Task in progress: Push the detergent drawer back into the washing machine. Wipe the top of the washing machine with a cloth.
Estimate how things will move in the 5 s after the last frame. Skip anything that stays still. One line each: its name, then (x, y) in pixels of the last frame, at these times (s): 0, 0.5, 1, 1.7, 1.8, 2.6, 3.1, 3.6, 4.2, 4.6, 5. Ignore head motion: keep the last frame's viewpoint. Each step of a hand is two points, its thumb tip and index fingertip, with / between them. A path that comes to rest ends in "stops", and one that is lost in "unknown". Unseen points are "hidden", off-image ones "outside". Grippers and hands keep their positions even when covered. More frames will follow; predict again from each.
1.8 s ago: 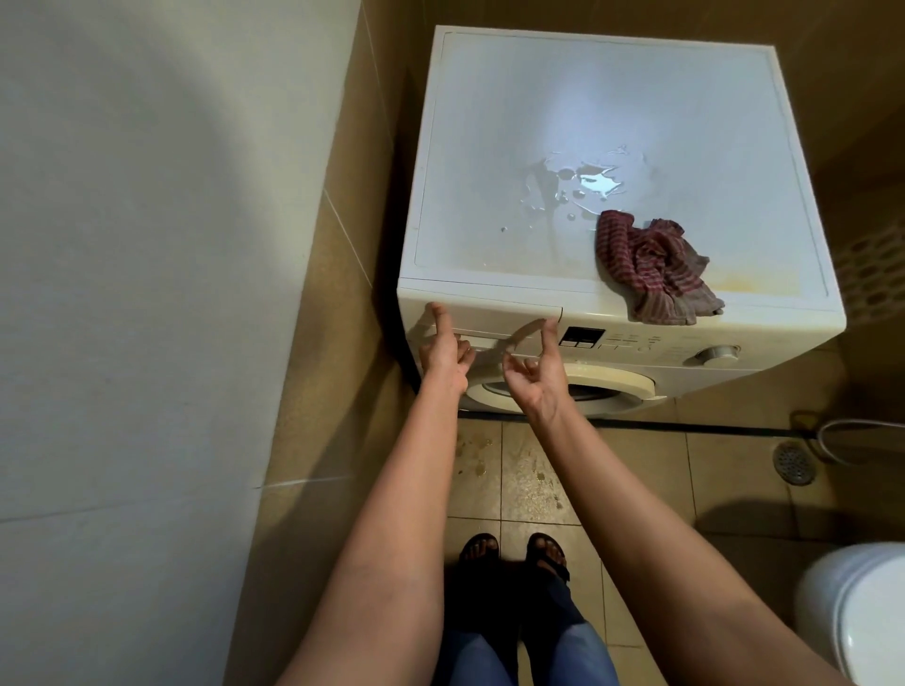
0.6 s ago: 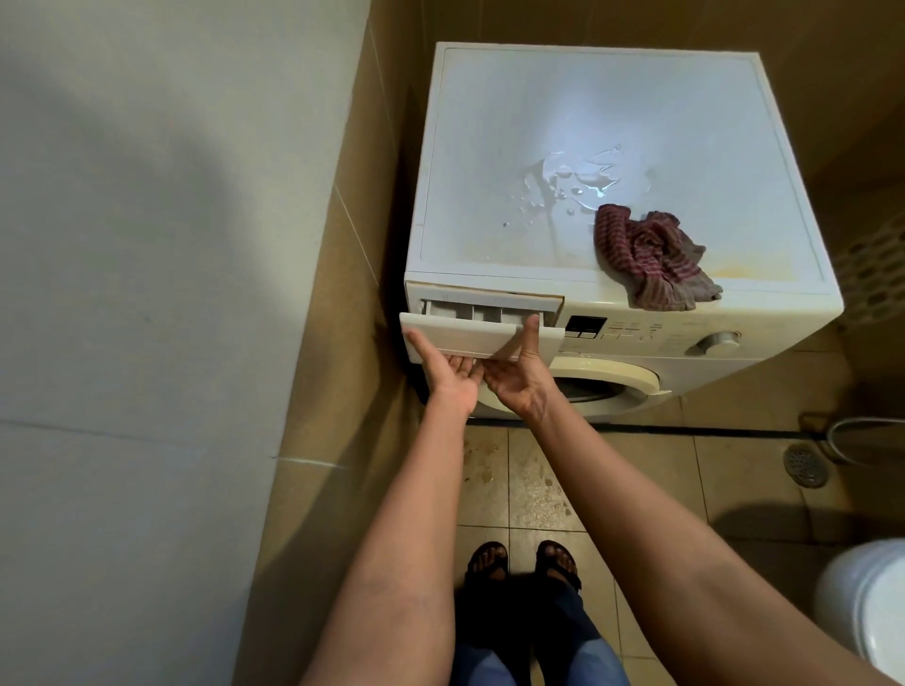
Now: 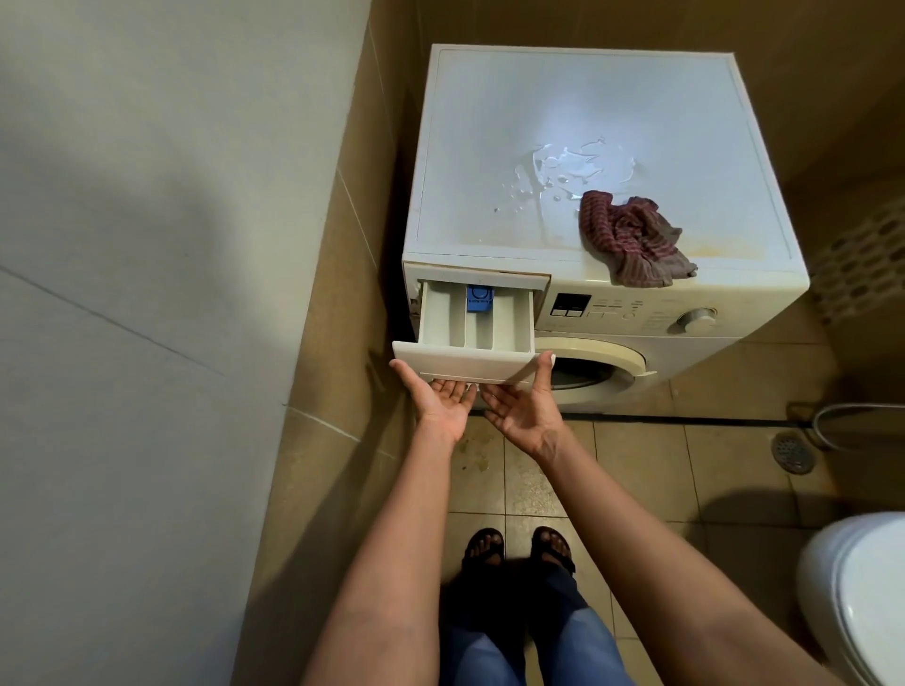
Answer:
white detergent drawer: (471, 364) (473, 374) (469, 368) (478, 293) (478, 290) (495, 297) stops
red checked cloth: (633, 240) (633, 240) (633, 240) (633, 240) (633, 240) (633, 240) (633, 240) (624, 241) (678, 179) (713, 77) (726, 50)
left hand: (398, 355)/(454, 360) (405, 367)/(451, 377) (427, 351)/(442, 367) (431, 273)/(447, 292) (431, 268)/(448, 285) (465, 276)/(464, 295) (589, 229)/(585, 246) (627, 217)/(585, 232) (672, 165)/(681, 170) (730, 23)/(731, 21) (726, 5)/(723, 3)
right hand: (546, 351)/(488, 376) (544, 368)/(497, 396) (535, 362)/(494, 389) (536, 277)/(496, 304) (534, 273)/(493, 300) (532, 280)/(508, 311) (648, 227)/(647, 223) (633, 223)/(658, 210) (727, 152)/(737, 160) (742, 101)/(740, 77) (794, 33)/(779, 33)

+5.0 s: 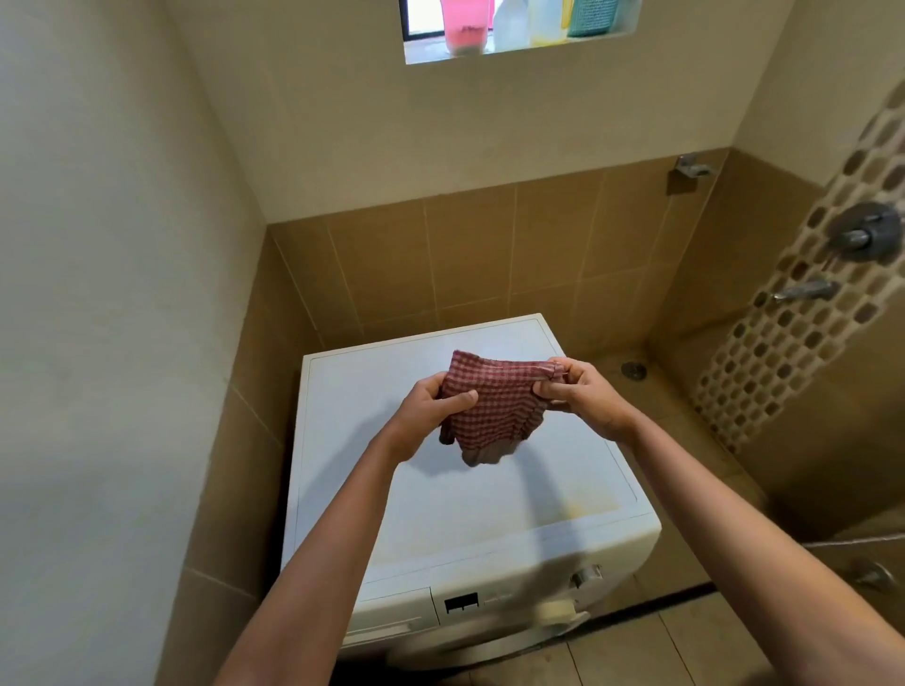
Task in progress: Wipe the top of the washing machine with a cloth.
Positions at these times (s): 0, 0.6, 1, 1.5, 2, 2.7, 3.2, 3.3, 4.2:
red checked cloth: (495, 405) (527, 454) (513, 477) (500, 409) (504, 411) (516, 403) (510, 440) (511, 442) (527, 409)
left hand: (476, 390)/(478, 381) (482, 404)/(493, 424) (476, 421)/(470, 419) (489, 388)/(500, 366) (475, 399)/(477, 374) (445, 375)/(481, 386) (477, 400)/(488, 413) (470, 412)/(484, 420) (469, 380)/(465, 387)
right hand: (535, 389)/(529, 382) (530, 430)/(513, 433) (550, 502)/(532, 513) (533, 388)/(527, 382) (532, 379)/(532, 376) (549, 349)/(546, 337) (537, 403)/(534, 429) (540, 430)/(535, 440) (575, 395)/(573, 398)

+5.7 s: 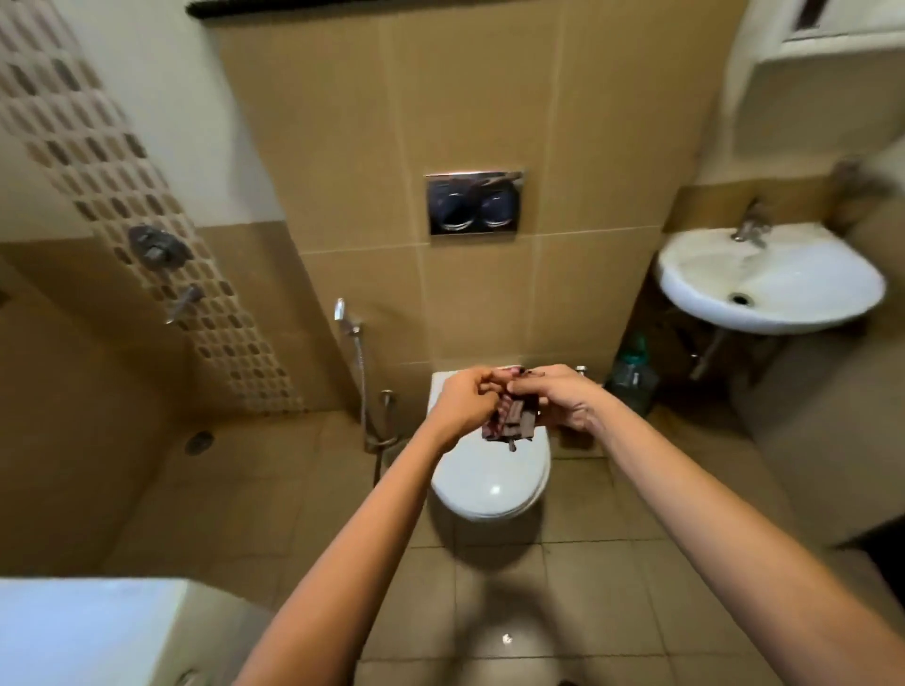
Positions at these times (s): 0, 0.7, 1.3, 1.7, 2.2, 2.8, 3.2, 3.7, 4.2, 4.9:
red checked cloth: (512, 412) (889, 288) outside outside (903, 142) outside outside hidden hidden hidden
left hand: (486, 397)/(514, 388) (759, 331)/(766, 328) (833, 236)/(836, 235) (837, 206)/(841, 203) (821, 194)/(826, 192) (785, 203)/(790, 199) (724, 222)/(731, 216) (598, 209)/(606, 201) (501, 174)/(507, 166) (438, 176)/(442, 169)
right hand: (506, 392)/(505, 390) (856, 310)/(859, 304) outside outside (893, 155)/(888, 155) (886, 161)/outside (772, 184)/(778, 174) (640, 136)/(638, 117) outside outside

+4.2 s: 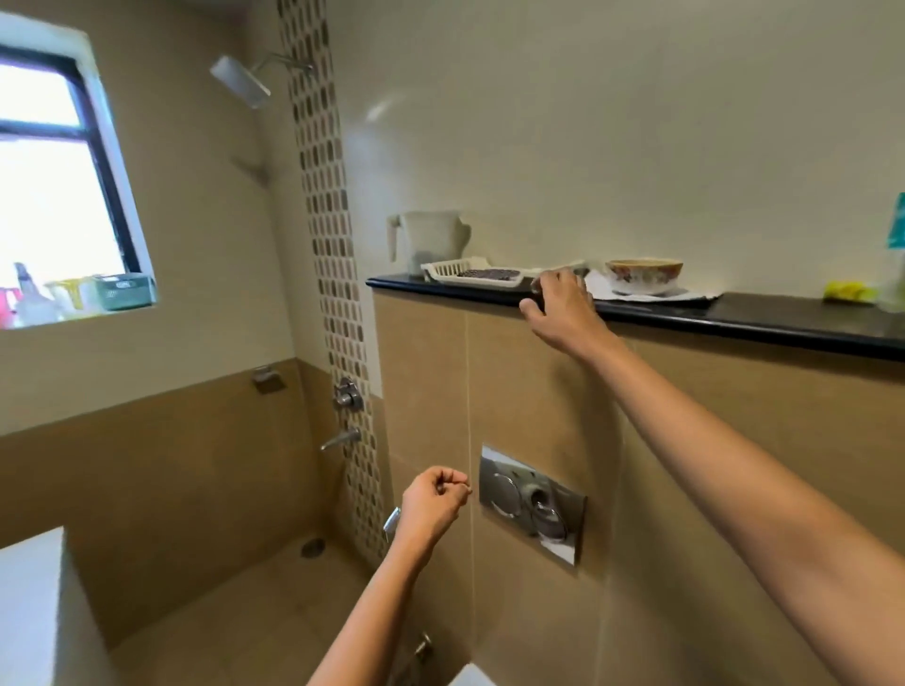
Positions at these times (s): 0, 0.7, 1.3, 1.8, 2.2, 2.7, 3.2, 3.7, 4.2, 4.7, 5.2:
black and white checked cloth: (489, 274) (487, 269) (473, 228) (109, 450) outside outside outside outside outside outside outside
left hand: (459, 490)/(466, 486) (434, 453)/(439, 449) (363, 492)/(368, 485) (93, 607)/(104, 607) outside outside outside outside outside outside outside
right hand: (527, 298)/(539, 284) (508, 282)/(504, 274) (469, 185)/(472, 198) (129, 379)/(124, 380) outside outside outside outside outside outside outside

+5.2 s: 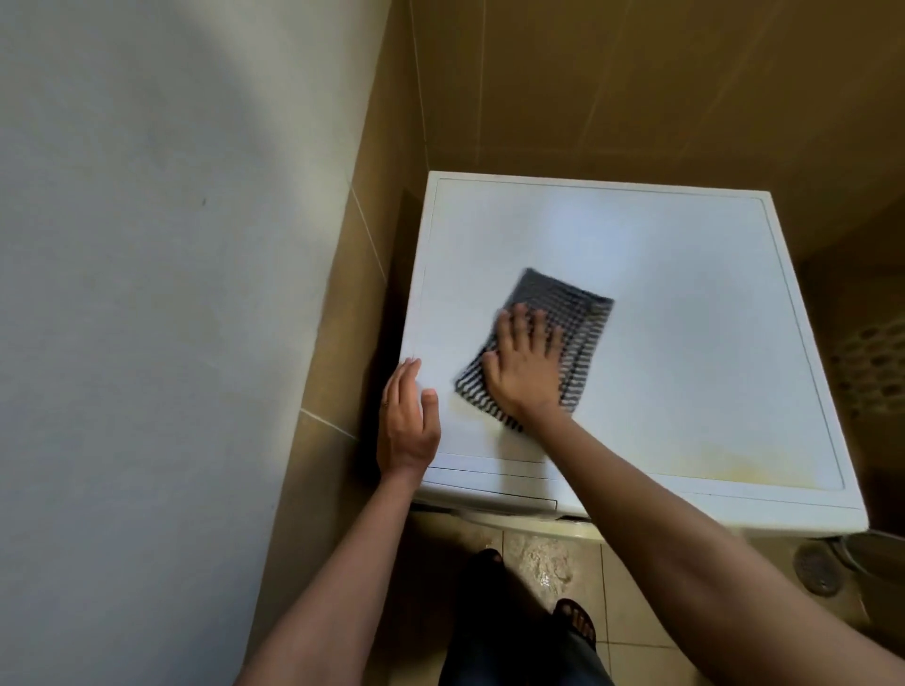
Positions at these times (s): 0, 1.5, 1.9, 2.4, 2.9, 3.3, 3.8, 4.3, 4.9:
black and white checked cloth: (537, 349) (546, 372) (733, 339) (465, 341) (695, 361) (658, 271) (501, 339) (739, 270) (471, 229)
left hand: (425, 385)/(416, 364) (456, 339)/(432, 332) (461, 331)/(430, 323) (449, 328)/(412, 304) (470, 322)/(427, 302) (465, 294)/(420, 278) (462, 307)/(421, 283) (461, 262)/(424, 254) (445, 261)/(411, 258)
right hand: (490, 348)/(509, 310) (508, 374)/(516, 345) (690, 316)/(740, 309) (427, 363)/(432, 319) (652, 357)/(674, 329) (619, 259)/(651, 238) (467, 361)/(463, 317) (701, 244)/(745, 240) (441, 235)/(443, 204)

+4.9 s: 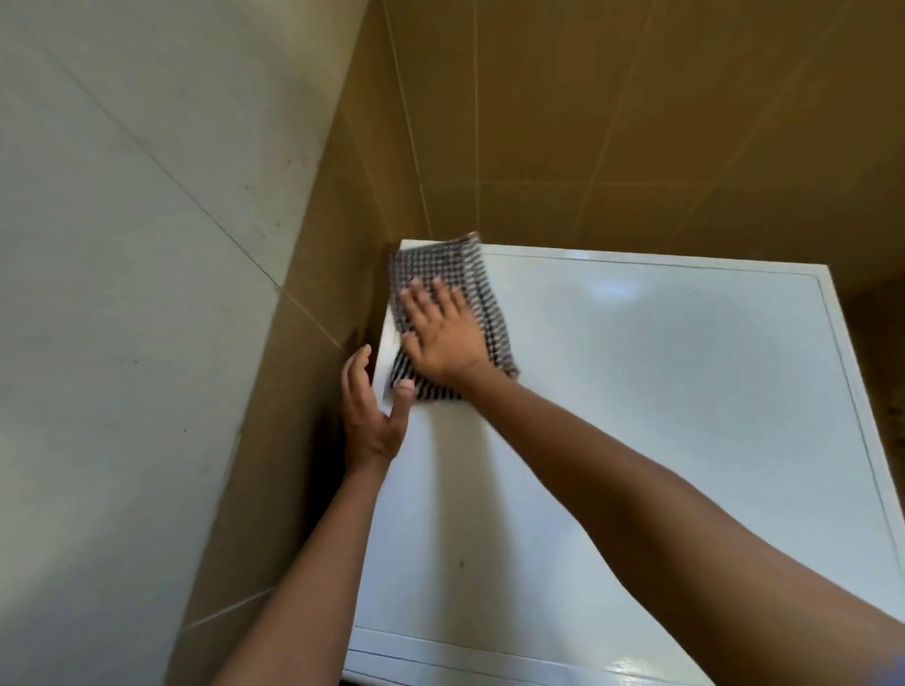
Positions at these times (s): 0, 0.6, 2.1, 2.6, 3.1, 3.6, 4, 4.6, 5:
black and white checked cloth: (447, 317) (537, 288) (429, 597) (800, 668) outside (441, 646) (567, 679) (424, 628) (595, 685)
left hand: (407, 374)/(372, 357) (411, 375)/(380, 355) (394, 614)/(352, 558) (433, 627)/(401, 561) (434, 636)/(418, 567) (402, 614)/(402, 565) (367, 611)/(387, 564) (374, 648)/(388, 568) (368, 665)/(388, 571)
right hand: (408, 328)/(414, 286) (493, 265)/(535, 239) outside/(374, 609) (739, 652)/(764, 583) outside/(691, 671) (389, 678)/(383, 662) outside (407, 650)/(374, 636) outside/(547, 651)

